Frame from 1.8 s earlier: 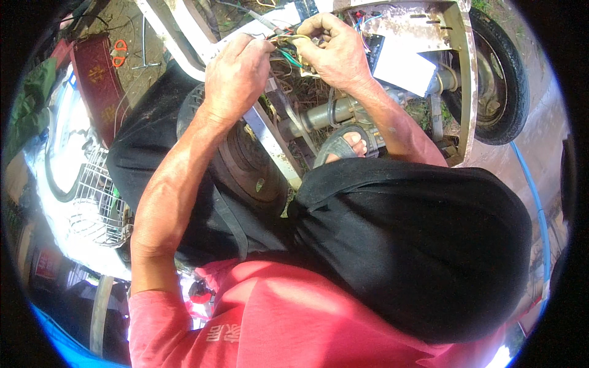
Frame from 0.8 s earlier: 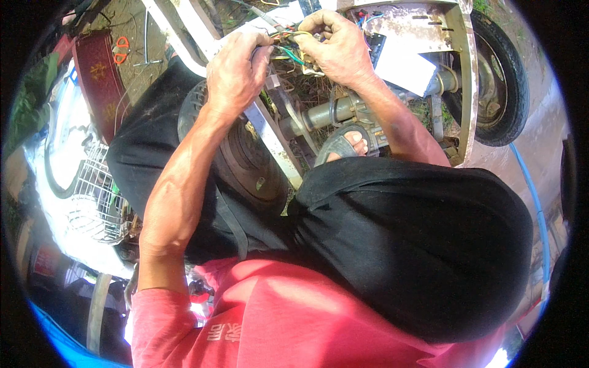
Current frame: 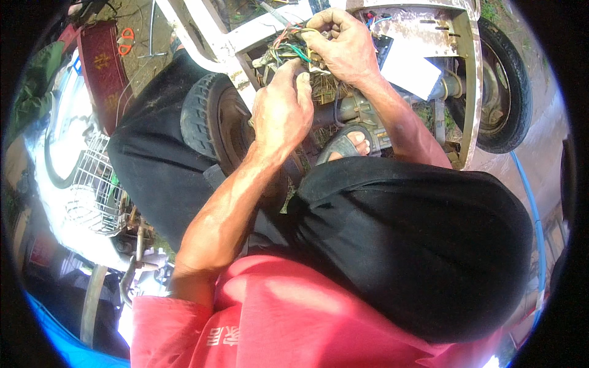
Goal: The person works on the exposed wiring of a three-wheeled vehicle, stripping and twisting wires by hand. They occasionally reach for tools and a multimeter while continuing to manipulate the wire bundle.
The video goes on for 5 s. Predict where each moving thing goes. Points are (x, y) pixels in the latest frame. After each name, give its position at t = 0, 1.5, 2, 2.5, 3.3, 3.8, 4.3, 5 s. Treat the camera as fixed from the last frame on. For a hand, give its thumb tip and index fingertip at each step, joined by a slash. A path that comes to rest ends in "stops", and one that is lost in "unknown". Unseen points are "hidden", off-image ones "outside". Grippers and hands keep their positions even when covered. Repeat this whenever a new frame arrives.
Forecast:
bundle of colored wires: (291, 48) (285, 53) (272, 51) (274, 48) (289, 48) (295, 48) stops
left hand: (306, 79)/(299, 70) (261, 61)/(270, 60) (268, 58)/(266, 65) (256, 42)/(259, 45) (272, 63)/(270, 53) (288, 62)/(285, 55) (282, 56)/(281, 47) (285, 44)/(287, 40)
right hand: (305, 36)/(310, 30) (301, 49)/(306, 38) (280, 61)/(279, 50) (284, 52)/(290, 51) (303, 62)/(305, 55) (305, 55)/(308, 45) (312, 36)/(314, 30) (313, 58)/(313, 51)

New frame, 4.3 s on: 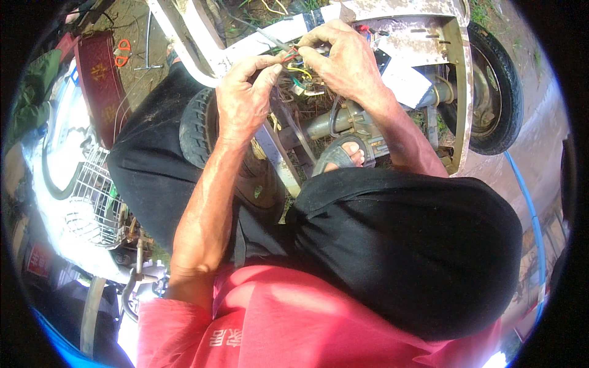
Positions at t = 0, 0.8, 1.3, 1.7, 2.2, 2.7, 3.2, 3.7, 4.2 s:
bundle of colored wires: (293, 66) (291, 65) (292, 63) (284, 59) (285, 61) (283, 60) (286, 65) (283, 65) (280, 68)
left hand: (277, 71)/(276, 61) (280, 59)/(281, 54) (279, 58)/(282, 54) (279, 63)/(277, 53) (283, 68)/(278, 54) (282, 66)/(278, 64) (284, 69)/(278, 71) (281, 73)/(275, 76) (273, 67)/(278, 83)
right hand: (306, 50)/(307, 44) (308, 72)/(308, 65) (308, 77)/(307, 71) (294, 58)/(297, 55) (293, 61)/(294, 55) (294, 68)/(293, 59) (291, 74)/(292, 67) (287, 76)/(288, 68) (288, 76)/(290, 73)

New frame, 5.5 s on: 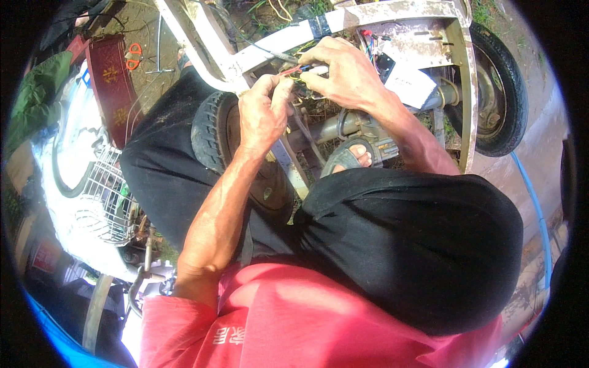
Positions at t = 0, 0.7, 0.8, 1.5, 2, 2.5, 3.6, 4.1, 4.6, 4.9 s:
bundle of colored wires: (296, 77) (293, 74) (290, 77) (298, 80) (303, 78) (301, 76) (300, 77) (293, 73) (304, 74) (311, 76)
left hand: (290, 81)/(288, 84) (303, 91)/(295, 88) (302, 92)/(294, 89) (291, 86)/(288, 78) (291, 87)/(291, 80) (292, 83)/(289, 77) (291, 90)/(291, 83) (291, 89)/(291, 84) (297, 84)/(292, 79) (296, 85)/(292, 81)
right hand: (310, 73)/(309, 61) (306, 72)/(305, 66) (307, 76)/(306, 70) (310, 72)/(305, 66) (305, 67)/(305, 61) (307, 63)/(297, 58) (307, 74)/(308, 70) (300, 72)/(303, 70) (299, 68)/(303, 67) (300, 66)/(305, 65)

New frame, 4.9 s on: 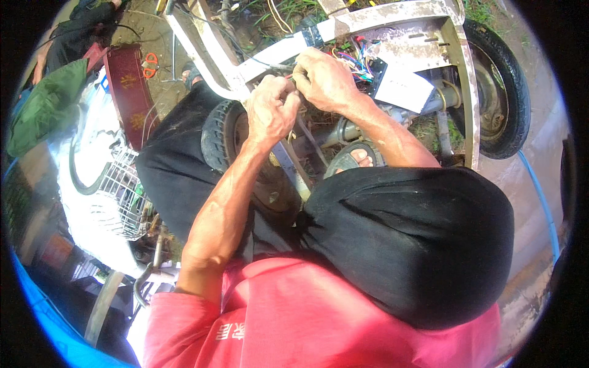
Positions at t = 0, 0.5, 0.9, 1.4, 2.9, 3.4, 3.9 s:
bundle of colored wires: (293, 81) (293, 86) (278, 80) outside outside outside hidden
left hand: (294, 93)/(291, 90) (286, 97)/(279, 88) (269, 101)/(266, 93) (246, 40)/(250, 32) (89, 110)/(100, 104) unknown
right hand: (298, 75)/(303, 74) (298, 77)/(303, 76) (308, 73)/(306, 72) (305, 15)/(308, 15) (140, 60)/(166, 53) (192, 96)/(217, 88) unknown

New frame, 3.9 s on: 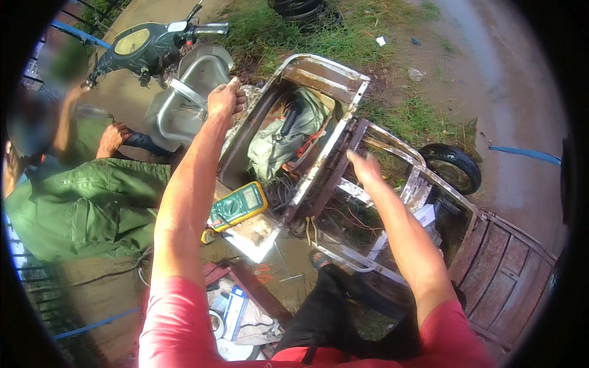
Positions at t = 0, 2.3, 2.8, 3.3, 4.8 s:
right hand: (349, 154)/(365, 159) (334, 124)/(341, 130) (335, 123)/(341, 130) (331, 123)/(343, 131) (335, 129)/(349, 136)

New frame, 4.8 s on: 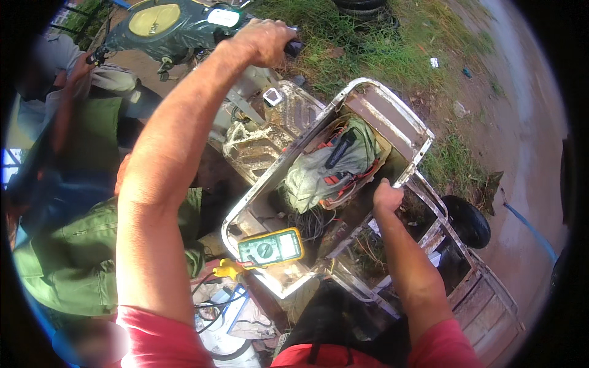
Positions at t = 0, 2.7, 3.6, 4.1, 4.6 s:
left hand: (280, 53)/(289, 41) (380, 281)/(382, 266) (365, 321)/(363, 319) (390, 288)/(387, 286) (386, 284)/(383, 283)
right hand: (385, 179)/(395, 187) (384, 176)/(385, 174) (389, 360)/(394, 352) outside/(403, 358) outside/(404, 358)

